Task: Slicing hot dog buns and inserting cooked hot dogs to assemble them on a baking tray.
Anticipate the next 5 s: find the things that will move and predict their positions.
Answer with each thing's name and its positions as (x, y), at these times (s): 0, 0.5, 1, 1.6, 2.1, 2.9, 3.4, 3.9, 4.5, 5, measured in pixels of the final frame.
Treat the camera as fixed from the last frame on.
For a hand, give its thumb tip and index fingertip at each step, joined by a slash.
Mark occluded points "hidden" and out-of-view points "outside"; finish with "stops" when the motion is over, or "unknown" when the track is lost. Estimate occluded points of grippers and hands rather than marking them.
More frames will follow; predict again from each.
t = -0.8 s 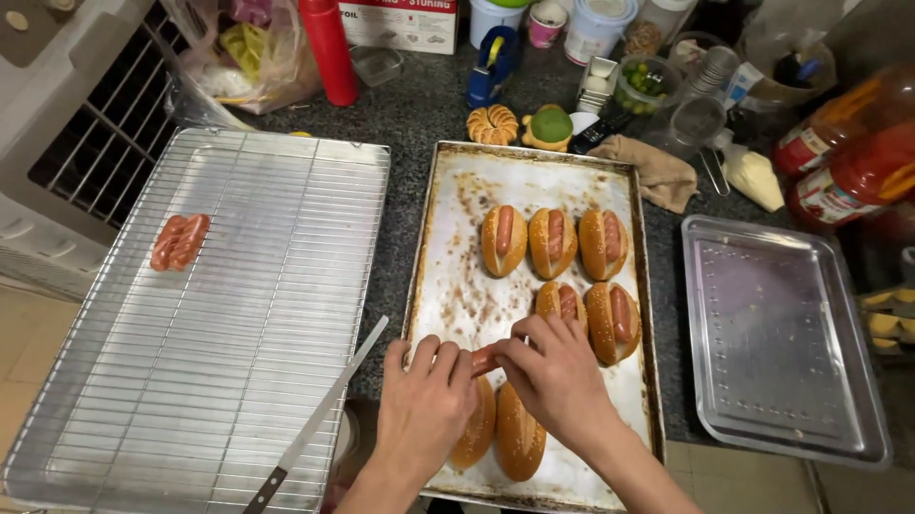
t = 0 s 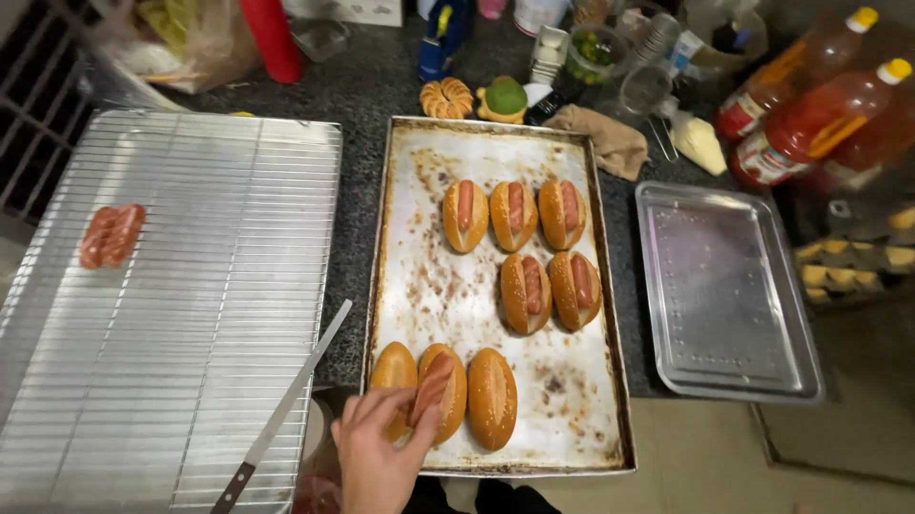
sesame hot dog bun: (492, 398) (492, 398) (502, 392) (523, 379) (517, 372) (479, 290) stops
sesame hot dog bun: (442, 393) (442, 393) (442, 393) (442, 393) (442, 393) (442, 393) (442, 393) (445, 386) (459, 383) (486, 361)
cooked sausage: (430, 388) (454, 414) (476, 409) (533, 385) (520, 372) (483, 284) stops
cooked sausage: (123, 236) (123, 236) (123, 236) (123, 236) (123, 236) (123, 236) (123, 236) (140, 232) (208, 242) (491, 366)
left hand: (439, 413)/(423, 395) (452, 431)/(441, 426) (473, 420)/(460, 417) (523, 397)/(516, 392) (512, 387)/(491, 366) (466, 275)/(452, 279) (334, 271)/(328, 265) (153, 251)/(130, 254) (223, 227)/(233, 262) (483, 373)/(482, 370)

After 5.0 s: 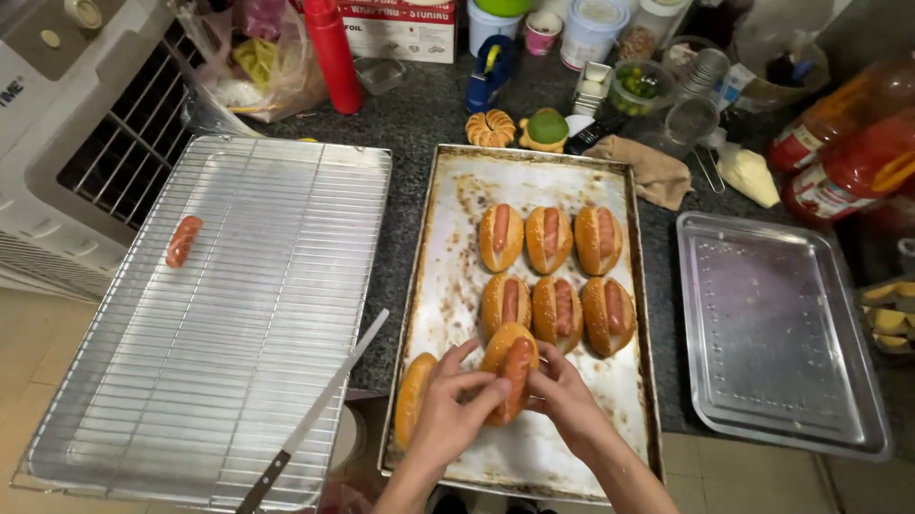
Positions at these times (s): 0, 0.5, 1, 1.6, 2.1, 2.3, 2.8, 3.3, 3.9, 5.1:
sesame hot dog bun: (508, 371) (529, 390) (542, 393) (589, 411) (593, 402) (596, 395) stops
golden hot dog bun: (415, 400) (415, 400) (415, 400) (415, 400) (415, 400) (415, 400) (422, 400) (405, 390) (437, 371) (521, 391)
cooked sausage: (513, 377) (522, 379) (535, 386) (584, 404) (600, 395) (606, 389) stops
cooked sausage: (183, 241) (183, 241) (183, 241) (183, 241) (183, 241) (183, 241) (189, 248) (198, 235) (418, 367) (501, 383)
left hand: (507, 386)/(506, 384) (520, 399)/(507, 384) (518, 400)/(514, 372) (545, 400)/(543, 387) (563, 403)/(554, 393) (481, 399)/(480, 385) (191, 253)/(176, 268) (206, 235)/(203, 258) (410, 381)/(417, 382) (507, 400)/(486, 392)
right hand: (520, 371)/(515, 349) (529, 388)/(524, 361) (542, 384)/(540, 358) (592, 400)/(599, 387) (609, 383)/(610, 369) (615, 366)/(615, 356) (467, 395)/(473, 387) (427, 398)/(447, 381) (459, 373)/(464, 348) (516, 385)/(515, 351)

